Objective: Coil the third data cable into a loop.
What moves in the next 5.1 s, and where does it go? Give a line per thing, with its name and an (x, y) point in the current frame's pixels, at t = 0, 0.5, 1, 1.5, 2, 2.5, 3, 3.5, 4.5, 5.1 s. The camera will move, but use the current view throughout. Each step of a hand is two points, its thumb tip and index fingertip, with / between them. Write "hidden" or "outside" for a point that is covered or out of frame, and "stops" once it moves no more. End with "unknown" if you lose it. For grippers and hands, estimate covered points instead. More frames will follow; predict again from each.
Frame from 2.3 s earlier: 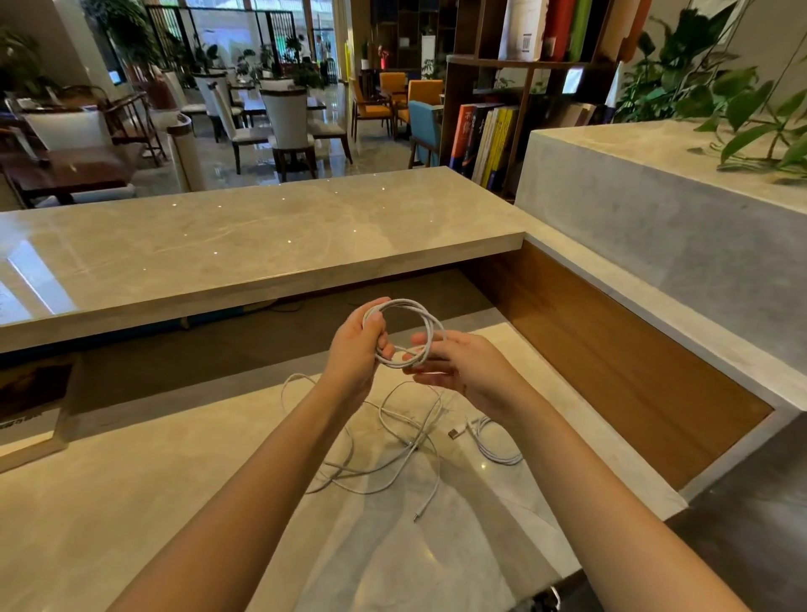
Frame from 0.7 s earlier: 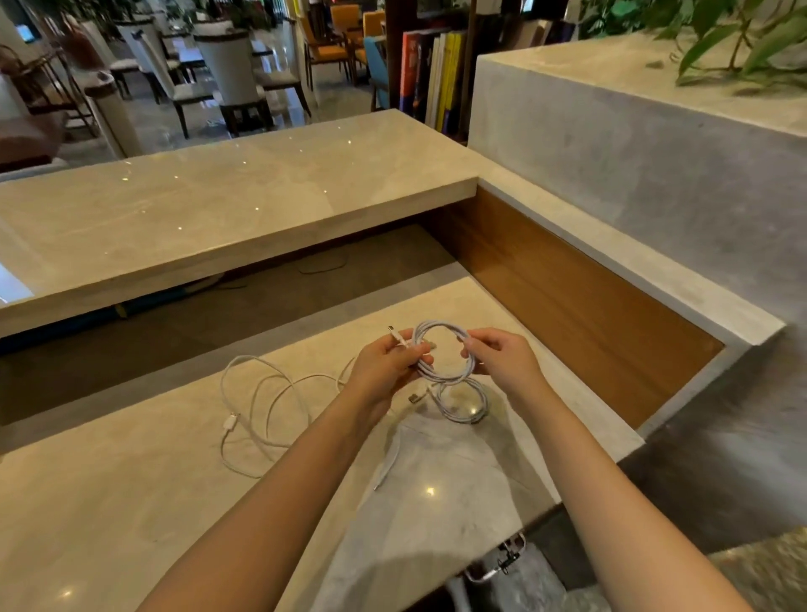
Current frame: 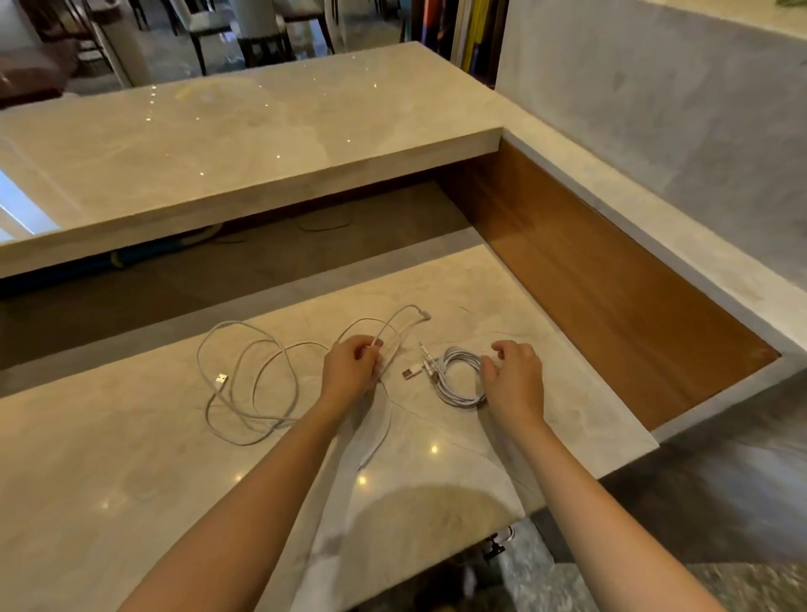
white data cable: (303, 366) (234, 306) (223, 258) (169, 238) (48, 231) outside outside outside outside outside
left hand: (371, 344)/(380, 343) (260, 214)/(255, 182) (154, 124)/(182, 159) (25, 11)/(92, 77) (173, 78)/(212, 42) (146, 197)/(173, 216) (10, 156)/(24, 201) (8, 94)/(41, 65) (103, 247)/(110, 296) (124, 204)/(120, 250)
right hand: (488, 354)/(493, 345) (270, 292)/(250, 300) (287, 79)/(252, 104) (325, 57)/(304, 82) (197, 246)/(203, 267) (142, 242)/(152, 233) (129, 127)/(156, 158) (257, 270)/(249, 297) (258, 248)/(254, 232) (243, 248)/(246, 266)

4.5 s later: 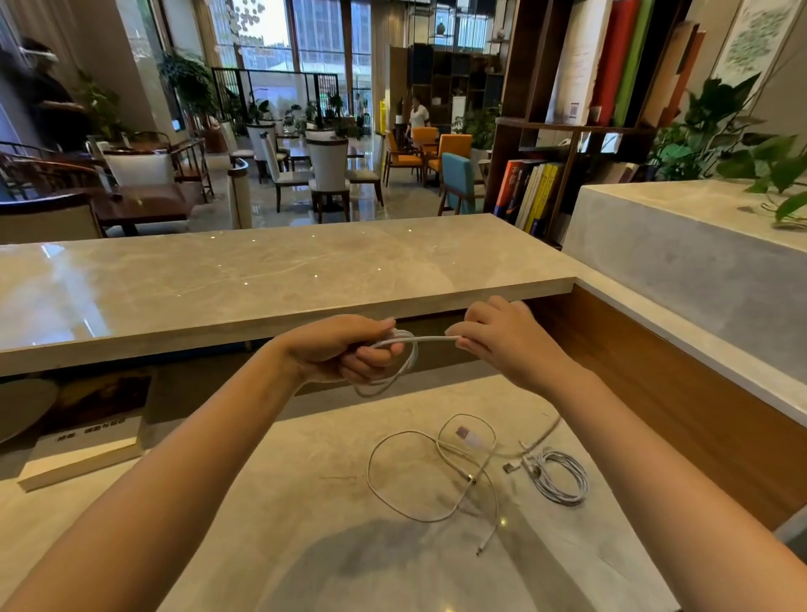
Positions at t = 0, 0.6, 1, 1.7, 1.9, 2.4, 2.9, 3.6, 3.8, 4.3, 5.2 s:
white data cable: (391, 358) (436, 346) (438, 339) (443, 348) (461, 347) (470, 321) (500, 327) (503, 348) (509, 363) (509, 367) (501, 385)
left hand: (407, 325)/(402, 355) (414, 302)/(424, 327) (411, 303)/(422, 329) (415, 310)/(433, 303) (424, 304)/(439, 293) (435, 293)/(454, 285) (468, 308)/(481, 295) (481, 341)/(485, 338) (497, 355)/(513, 352) (499, 335)/(513, 352) (501, 350)/(501, 370)
right hand: (458, 338)/(447, 328) (447, 337)/(437, 351) (458, 328)/(440, 337) (467, 355)/(466, 356) (503, 334)/(497, 336) (519, 362)/(512, 376) (508, 341)/(496, 340) (521, 356)/(511, 354) (527, 372)/(518, 375) (508, 364)/(500, 369) (543, 346)/(537, 344)

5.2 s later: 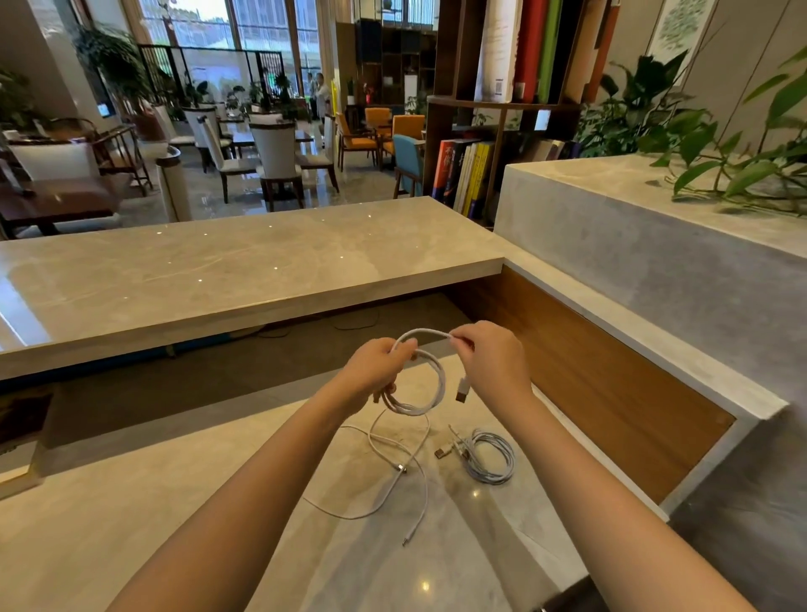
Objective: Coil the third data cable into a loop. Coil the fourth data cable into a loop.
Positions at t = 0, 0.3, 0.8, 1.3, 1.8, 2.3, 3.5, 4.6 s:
white data cable: (415, 375) (424, 360) (414, 368) (412, 375) (399, 364) (450, 399) (502, 442) (493, 446)
thin white data cable: (385, 467) (385, 467) (385, 467) (385, 467) (385, 467) (385, 467) (381, 458) (386, 401)
left hand: (413, 339)/(416, 359) (405, 329)/(422, 345) (398, 337)/(413, 352) (394, 340)/(404, 349) (368, 340)/(383, 337) (416, 375)/(430, 384) (376, 459)/(385, 450) (361, 299)/(358, 294)
right hand: (453, 332)/(450, 330) (442, 350)/(430, 361) (438, 353)/(424, 360) (438, 360)/(416, 378) (432, 396)/(432, 388) (466, 406)/(458, 410) (525, 430)/(527, 429) (370, 331)/(371, 336)

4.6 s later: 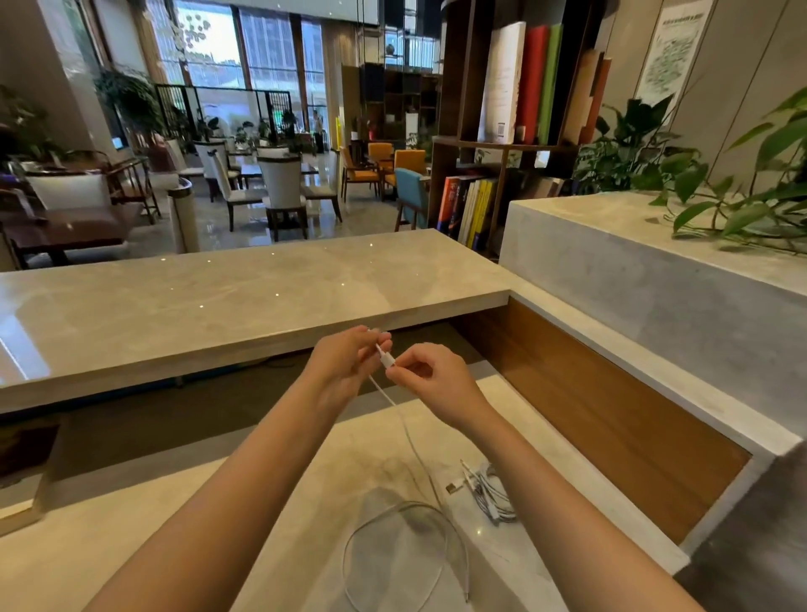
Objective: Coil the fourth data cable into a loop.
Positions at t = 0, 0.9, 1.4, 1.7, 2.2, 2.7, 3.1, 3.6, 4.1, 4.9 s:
thin white data cable: (406, 435) (396, 291) (421, 246) (411, 253) (422, 268) (424, 318) (442, 301) (447, 309) (470, 307) (460, 335)
left hand: (378, 332)/(375, 327) (368, 146)/(395, 141) (410, 242)/(419, 270) (387, 195)/(417, 182) (407, 256)/(434, 267) (425, 315)/(432, 345) (417, 278)/(426, 293) (408, 289)/(433, 303) (434, 290)/(448, 299) (432, 315)/(448, 337)
right hand: (387, 365)/(388, 369) (408, 332)/(391, 349) (453, 218)/(445, 227) (410, 333)/(398, 363) (451, 252)/(439, 264) (435, 295)/(427, 296) (439, 291)/(419, 319) (446, 302)/(444, 316) (450, 317)/(441, 326) (448, 339)/(444, 353)

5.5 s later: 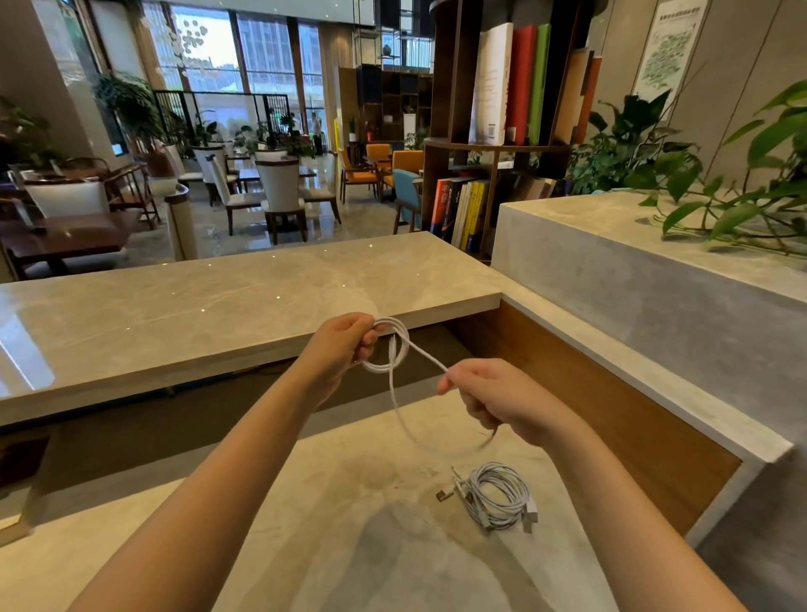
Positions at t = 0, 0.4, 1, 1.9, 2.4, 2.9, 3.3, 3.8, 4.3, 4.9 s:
thin white data cable: (388, 347) (393, 345) (396, 370) (395, 406) (423, 425) (428, 406) (428, 399) (440, 377) (424, 386) (423, 392)
left hand: (370, 316)/(388, 334) (372, 326)/(388, 330) (375, 358)/(394, 362) (375, 398)/(399, 399) (407, 400)/(420, 410) (429, 393)/(428, 401) (434, 373)/(441, 394) (435, 351)/(440, 362) (413, 366)/(419, 376) (413, 368)/(417, 379)
right hand: (447, 370)/(435, 392) (408, 389)/(402, 391) (410, 390)/(407, 374) (402, 416)/(396, 402) (422, 405)/(421, 388) (421, 390)/(419, 398) (473, 364)/(471, 363) (450, 357)/(434, 371) (444, 358)/(434, 356) (430, 376)/(418, 388)

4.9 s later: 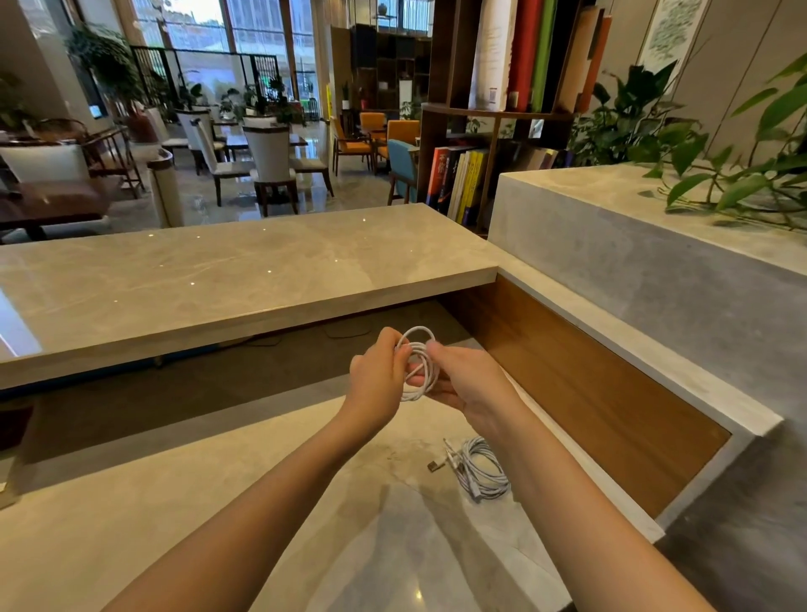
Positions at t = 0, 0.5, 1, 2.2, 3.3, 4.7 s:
thin white data cable: (417, 365) (420, 355) (448, 362) (446, 343) (446, 370) (464, 387)
left hand: (408, 340)/(412, 352) (409, 331)/(411, 344) (441, 337)/(444, 347) (431, 324)/(449, 329) (436, 368)/(427, 351) (454, 362)/(464, 358)
right hand: (425, 349)/(412, 360) (420, 349)/(407, 354) (451, 356)/(442, 348) (494, 357)/(483, 374) (461, 370)/(454, 371) (469, 375)/(456, 365)

